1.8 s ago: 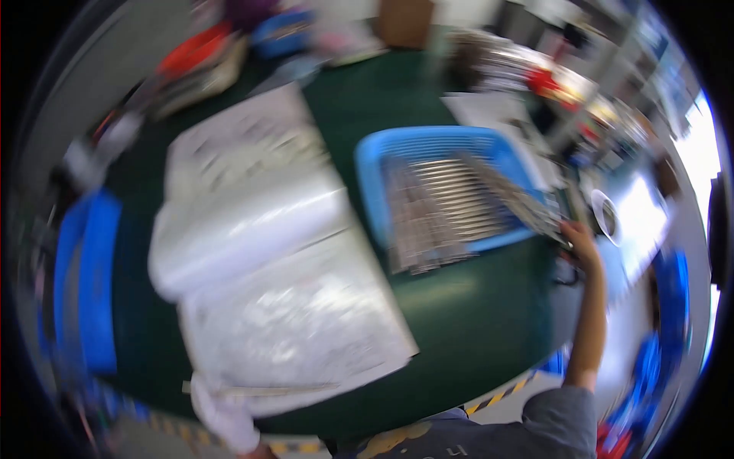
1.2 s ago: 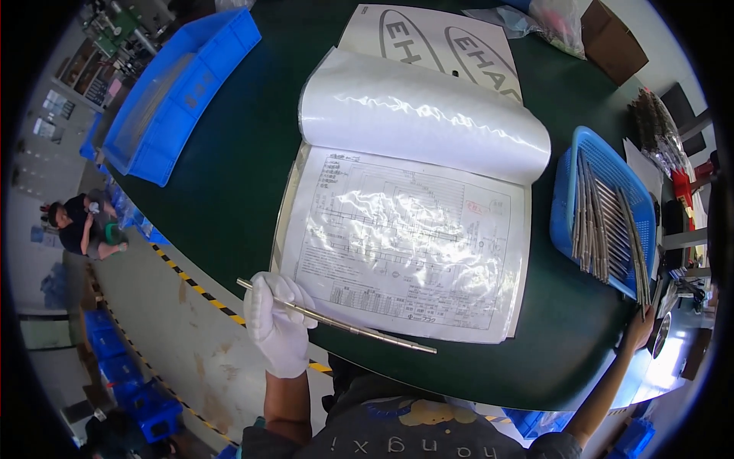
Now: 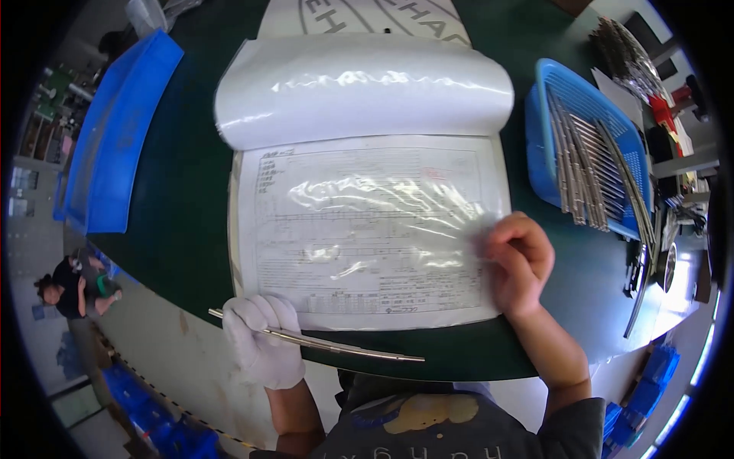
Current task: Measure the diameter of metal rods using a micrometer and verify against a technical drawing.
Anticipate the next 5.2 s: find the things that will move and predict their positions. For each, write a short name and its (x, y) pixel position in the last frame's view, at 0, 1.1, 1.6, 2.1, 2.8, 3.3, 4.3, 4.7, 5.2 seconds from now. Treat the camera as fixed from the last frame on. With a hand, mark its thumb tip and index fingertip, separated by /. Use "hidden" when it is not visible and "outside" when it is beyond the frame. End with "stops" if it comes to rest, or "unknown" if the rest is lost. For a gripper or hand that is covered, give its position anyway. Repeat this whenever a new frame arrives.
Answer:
stepped steel rod: (312, 342) (356, 301) (365, 204) (373, 255) (385, 311) (388, 339) (383, 337) (385, 333) (369, 319)
left hand: (221, 310)/(255, 330) (237, 284)/(262, 284) (304, 211)/(298, 201) (314, 264)/(313, 259) (326, 319)/(323, 302) (321, 346)/(305, 326) (309, 344)/(301, 323) (313, 342)/(305, 321) (289, 329)/(280, 307)
right hand: (496, 246)/(495, 239) (477, 283)/(478, 278) (484, 213)/(484, 204) (488, 252)/(489, 245) (494, 297)/(498, 288) (501, 310)/(505, 301) (502, 309)/(506, 299) (505, 309)/(510, 299) (487, 299)/(492, 289)

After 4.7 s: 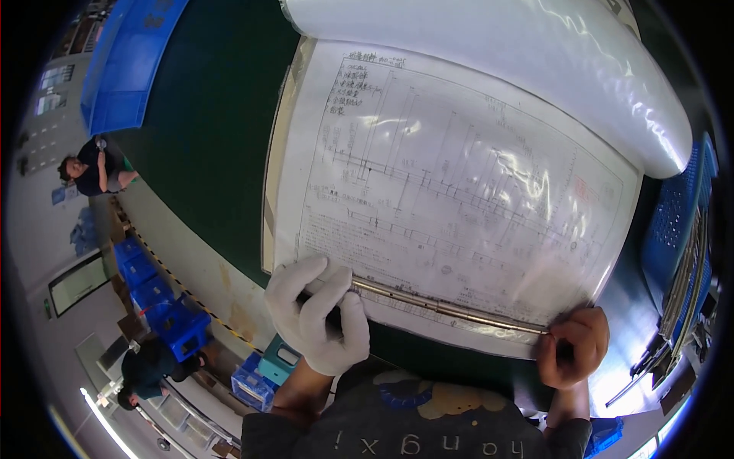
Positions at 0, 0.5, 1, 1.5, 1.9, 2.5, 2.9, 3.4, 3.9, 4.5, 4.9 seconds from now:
stepped steel rod: (422, 302) (416, 290) (424, 289) (433, 276) (439, 273) (457, 281) (454, 283) (454, 283) (454, 282) (445, 289) (447, 281)
stepped steel rod: hidden hidden hidden hidden (682, 239) (590, 391) (464, 367) (501, 230) (474, 240) (455, 260) (451, 262)
left hand: (343, 295)/(343, 278) (319, 277)/(316, 253) (314, 272)/(308, 242) (308, 258)/(302, 228) (321, 261)/(317, 233) (337, 269)/(329, 241) (326, 269)/(319, 248) (351, 249)/(344, 230) (391, 270)/(390, 215) (361, 280)/(362, 244) (374, 280)/(366, 238)
right hand: (547, 336)/(557, 331) (541, 322)/(552, 319) (539, 325)/(548, 321) (562, 333)/(571, 321) (646, 299)/(608, 320) outside (537, 454)/(538, 449) (570, 308)/(581, 318) (569, 291)/(589, 303) (563, 290)/(574, 293) (561, 313)/(575, 300)

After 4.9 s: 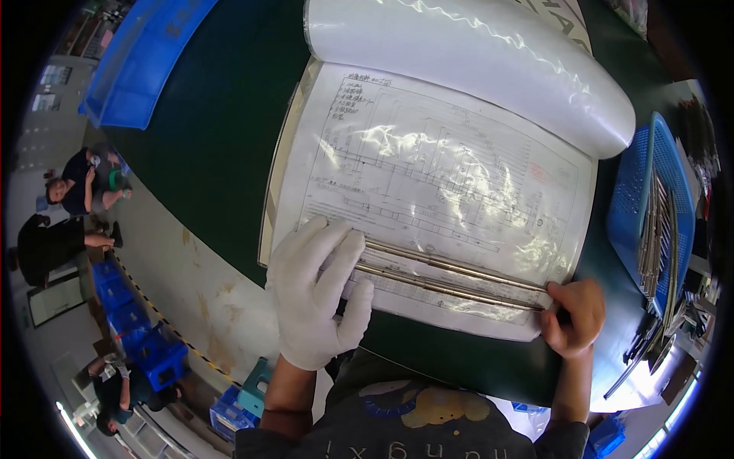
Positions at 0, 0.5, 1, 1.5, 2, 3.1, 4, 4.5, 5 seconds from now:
stepped steel rod: (434, 262) (432, 263) (437, 265) (439, 262) (440, 252) (447, 246) (442, 244) (439, 259) (431, 284)
left hand: (364, 280)/(358, 239) (366, 282)/(356, 240) (335, 277)/(335, 229) (329, 272)/(325, 224) (339, 274)/(328, 208) (360, 267)/(334, 195) (383, 270)/(352, 202) (379, 268)/(358, 218) (359, 277)/(365, 241)
right hand: (541, 304)/(552, 290) (541, 311)/(551, 288) (534, 304)/(542, 286) (533, 305)/(539, 284) (532, 305)/(539, 277) (533, 299)/(544, 265) (543, 297)/(549, 263) (543, 297)/(549, 288) (510, 311)/(527, 311)

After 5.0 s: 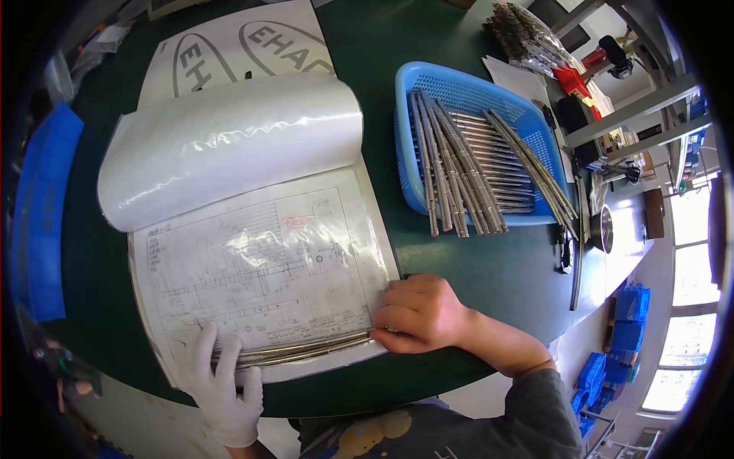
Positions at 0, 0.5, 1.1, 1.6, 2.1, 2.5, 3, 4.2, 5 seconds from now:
stepped steel rod: hidden (449, 164) (464, 176) (336, 259) (283, 320) stops
left hand: (247, 371)/(229, 344) (240, 368)/(233, 348) (240, 369)/(230, 349) (232, 360)/(210, 336) (226, 355)/(207, 333) (233, 356)/(212, 331) (233, 358)/(211, 334) stops
right hand: (377, 330)/(392, 321) (470, 219)/(422, 253) (486, 236)/(481, 269) (446, 328)/(452, 332) (388, 305)/(404, 297) (393, 299)/(398, 291) (390, 294)/(396, 289) stops

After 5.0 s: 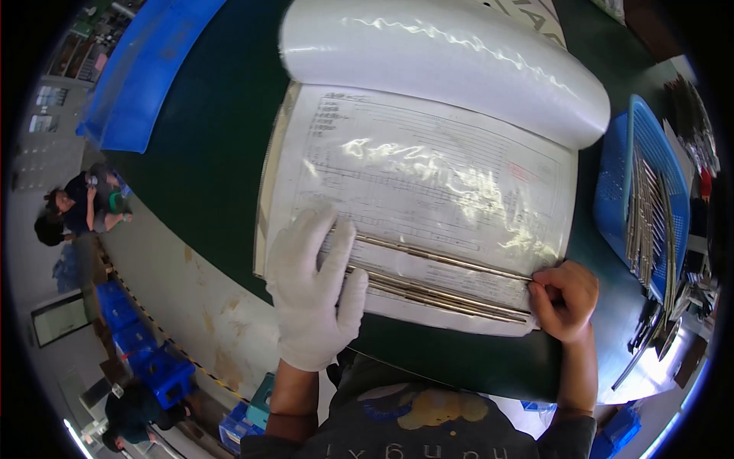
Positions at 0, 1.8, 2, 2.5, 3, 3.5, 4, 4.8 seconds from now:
stepped steel rod: (430, 255) (420, 272) (420, 272) (421, 273) (418, 271) (420, 276) (428, 280) (433, 277)
left hand: (354, 272)/(344, 227) (308, 274)/(315, 249) (309, 274)/(315, 254) (316, 275)/(322, 260) (327, 278)/(329, 251) (323, 279)/(319, 243) (348, 275)/(357, 241) (347, 276)/(355, 237)
right hand: (531, 280)/(539, 280) (510, 295)/(525, 291) (510, 296)/(525, 293) (513, 295)/(528, 295) (521, 294)/(532, 293) (522, 300)/(535, 299) (574, 300)/(568, 292) (656, 329)/(637, 340)

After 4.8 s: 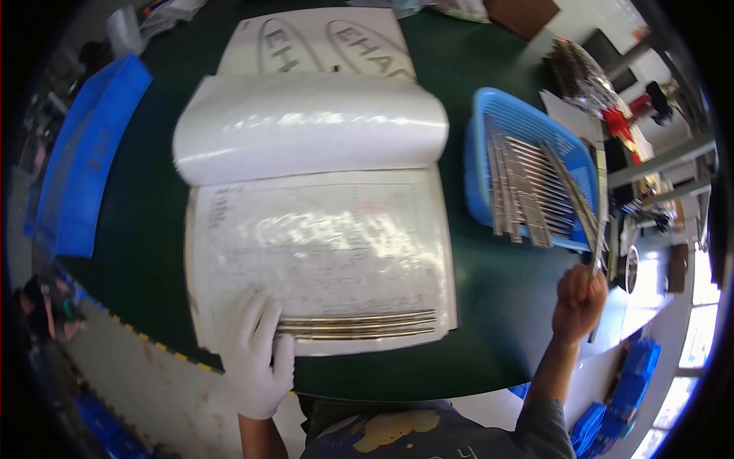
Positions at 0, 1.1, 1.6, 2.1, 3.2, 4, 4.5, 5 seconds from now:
stepped steel rod: (347, 319) (333, 325) (335, 325) (335, 326) (337, 329) (336, 325) (335, 326) (342, 324)
stepped steel rod: (601, 201) (328, 300) (329, 296) (330, 298) (331, 308) (331, 311) (332, 315) (340, 317)
left hand: (276, 337)/(272, 304) (276, 331)/(261, 303) (282, 333)/(260, 297) (275, 336)/(258, 297) (249, 340)/(247, 309) (259, 341)/(258, 319) (272, 341)/(259, 314) (281, 349)/(270, 309)
right hand: (593, 275)/(580, 294) (443, 307)/(436, 281) (445, 304)/(434, 276) (444, 303)/(430, 277) (442, 299)/(431, 291) (445, 301)/(438, 298) (428, 331)/(434, 296) (420, 331)/(428, 299)

